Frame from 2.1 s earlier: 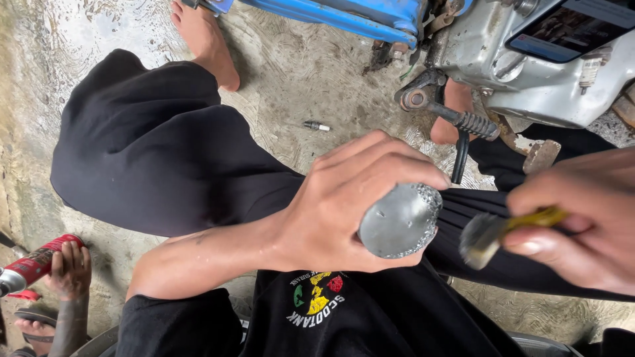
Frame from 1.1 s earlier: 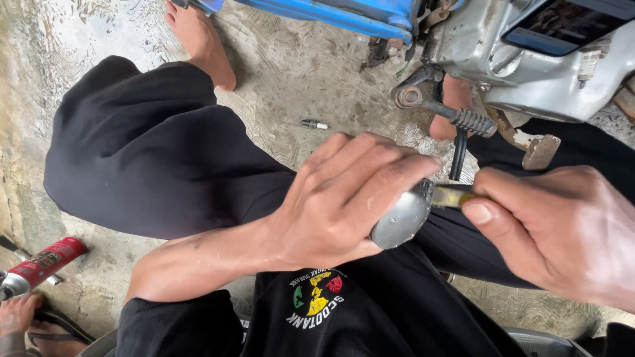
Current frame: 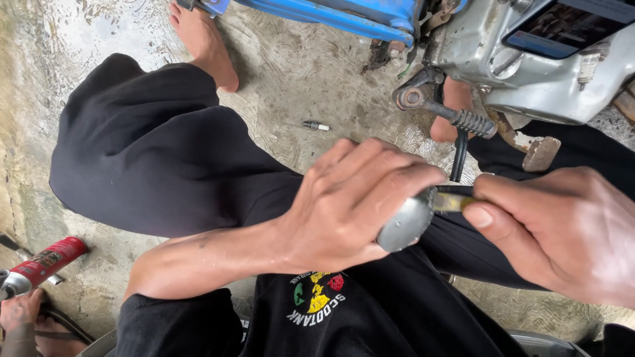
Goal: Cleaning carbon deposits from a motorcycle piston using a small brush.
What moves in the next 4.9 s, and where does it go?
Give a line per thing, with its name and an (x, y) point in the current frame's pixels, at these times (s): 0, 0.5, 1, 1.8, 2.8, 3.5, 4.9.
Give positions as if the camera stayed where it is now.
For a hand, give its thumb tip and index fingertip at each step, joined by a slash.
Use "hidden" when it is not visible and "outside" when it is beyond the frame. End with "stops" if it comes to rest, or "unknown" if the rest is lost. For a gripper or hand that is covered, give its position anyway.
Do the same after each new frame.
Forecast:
silver metal piston: (405, 222) (402, 214) (390, 198) (391, 200) (397, 203) (394, 211) (401, 221)
small yellow-handled wire brush: (460, 201) (455, 210) (453, 233) (455, 227) (467, 220) (466, 226) (470, 205)
left hand: (426, 199)/(437, 172) (426, 200)/(428, 163) (417, 212)/(417, 152) (427, 221)/(419, 156) (423, 220)/(427, 161) (427, 227)/(428, 167) (420, 244)/(431, 184)
right hand: (469, 210)/(486, 226) (471, 216)/(487, 228) (455, 235)/(486, 239) (453, 225)/(494, 240) (464, 219)/(497, 234) (463, 221)/(498, 240) (487, 199)/(518, 225)

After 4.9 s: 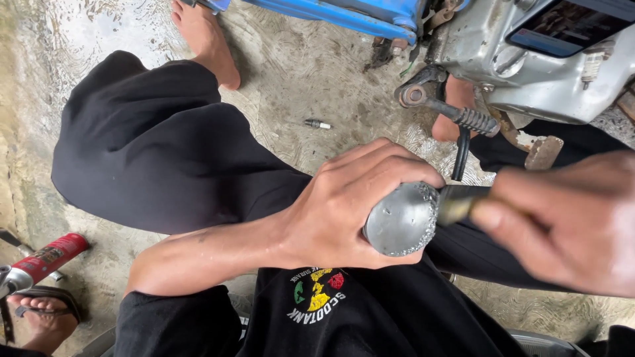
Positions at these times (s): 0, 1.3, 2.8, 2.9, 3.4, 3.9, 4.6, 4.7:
small yellow-handled wire brush: (471, 203) (477, 229) (504, 174) (513, 172) (570, 118) (570, 92) (466, 230) (479, 206)
right hand: (488, 197)/(519, 224) (473, 237)/(515, 243) (499, 173)/(538, 203) (506, 175)/(543, 193) (566, 131)/(572, 132) (571, 98)/(574, 96) (462, 238)/(514, 238) (478, 206)/(515, 217)

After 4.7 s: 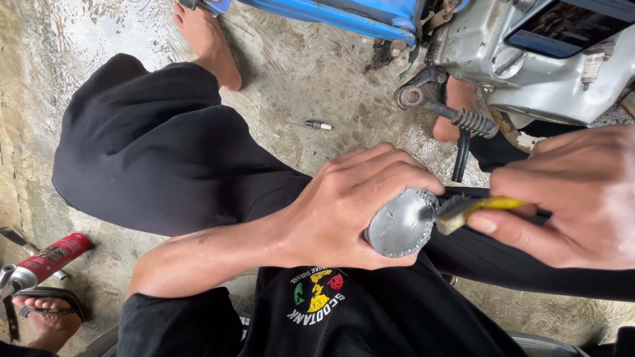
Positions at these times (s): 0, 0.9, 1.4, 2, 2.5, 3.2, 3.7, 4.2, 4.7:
silver metal piston: (402, 223) (403, 224) (400, 220) (402, 225) (404, 230) (403, 233) stops
small yellow-handled wire brush: (478, 206) (473, 228) (461, 245) (478, 221) (464, 250) (456, 260) (455, 263) (457, 264) (469, 245)
left hand: (414, 245)/(434, 188) (421, 250)/(440, 194) (420, 252)/(434, 190) (420, 253)/(439, 194) (421, 257)/(439, 201) (427, 268)/(441, 206) (425, 268)/(442, 205) (429, 268)/(444, 204) (426, 261)/(445, 205)
right hand: (477, 205)/(514, 217) (468, 230)/(521, 240) (457, 249)/(499, 251) (474, 225)/(530, 236) (459, 259)/(502, 255) (446, 263)/(504, 260) (442, 269)/(490, 254) (445, 272)/(494, 259) (459, 252)/(522, 255)

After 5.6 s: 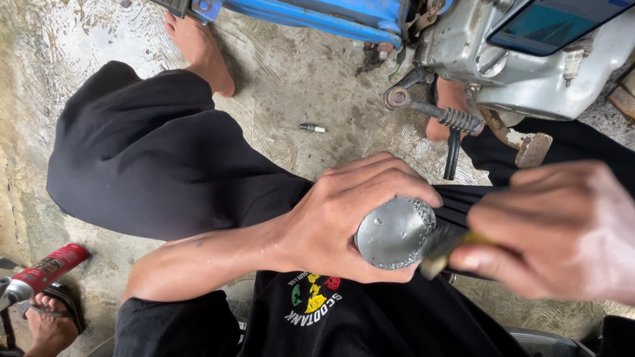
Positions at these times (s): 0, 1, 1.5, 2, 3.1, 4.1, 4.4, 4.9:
small yellow-handled wire brush: (459, 242) (469, 224) (462, 236) (458, 249) (469, 224) (464, 235) (454, 255) (454, 258)
right hand: (450, 250)/(511, 254) (457, 225)/(517, 238) (454, 244)/(512, 248) (451, 255)/(507, 256) (458, 224)/(516, 239) (454, 241)/(515, 248) (444, 260)/(502, 261) (444, 267)/(486, 257)

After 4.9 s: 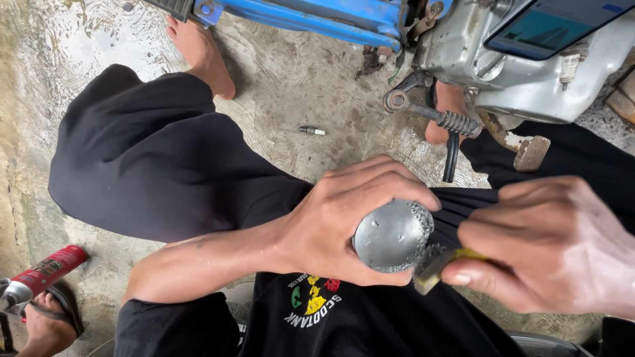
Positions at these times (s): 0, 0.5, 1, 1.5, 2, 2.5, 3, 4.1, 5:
silver metal piston: (393, 236) (393, 235) (391, 235) (392, 235) (392, 231) (391, 223) (385, 205) (369, 181) (381, 197)
small yellow-handled wire brush: (452, 258) (455, 250) (468, 229) (466, 226) (465, 226) (466, 215) (450, 205) (420, 219) (428, 226)
left hand: (411, 266)/(429, 205) (411, 263)/(428, 206) (412, 260)/(428, 203) (410, 259)/(430, 204) (410, 256)/(428, 203) (404, 247)/(422, 195) (404, 223)/(411, 169) (408, 213)/(391, 141) (406, 223)/(406, 159)
right hand: (443, 267)/(484, 257) (447, 253)/(502, 258) (455, 228)/(510, 241) (457, 228)/(512, 240) (457, 225)/(511, 240) (455, 223)/(461, 193) (451, 208)/(445, 183) (438, 216)/(431, 197) (442, 219)/(435, 200)

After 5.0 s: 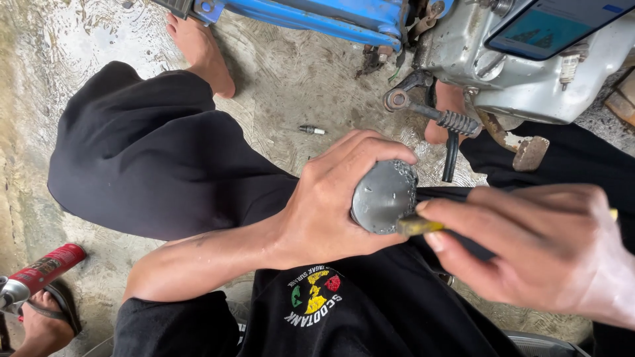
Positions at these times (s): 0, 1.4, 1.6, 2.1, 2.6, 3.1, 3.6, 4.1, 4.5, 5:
silver metal piston: (384, 196) (394, 219) (391, 215) (385, 207) (398, 220) (395, 211) (389, 207) (398, 215) (390, 208) (399, 217)
small yellow-handled wire brush: (431, 226) (450, 219) (450, 216) (448, 213) (443, 212) (448, 211) (452, 208) (446, 209) stops
left hand: (409, 223)/(410, 158) (412, 230)/(424, 184) (413, 228)/(419, 178) (404, 223)/(413, 167) (415, 232)/(420, 190) (411, 228)/(419, 174) (410, 222)/(418, 168) (415, 230)/(421, 184) (407, 224)/(415, 171) (416, 227)/(418, 186)
right hand: (445, 219)/(438, 201) (456, 218)/(451, 197) (455, 218)/(451, 194) (456, 219)/(449, 194) (448, 218)/(442, 194) (453, 218)/(449, 195) (457, 213)/(454, 188) (450, 215)/(447, 193) (455, 214)/(451, 191) (450, 212)/(446, 192)

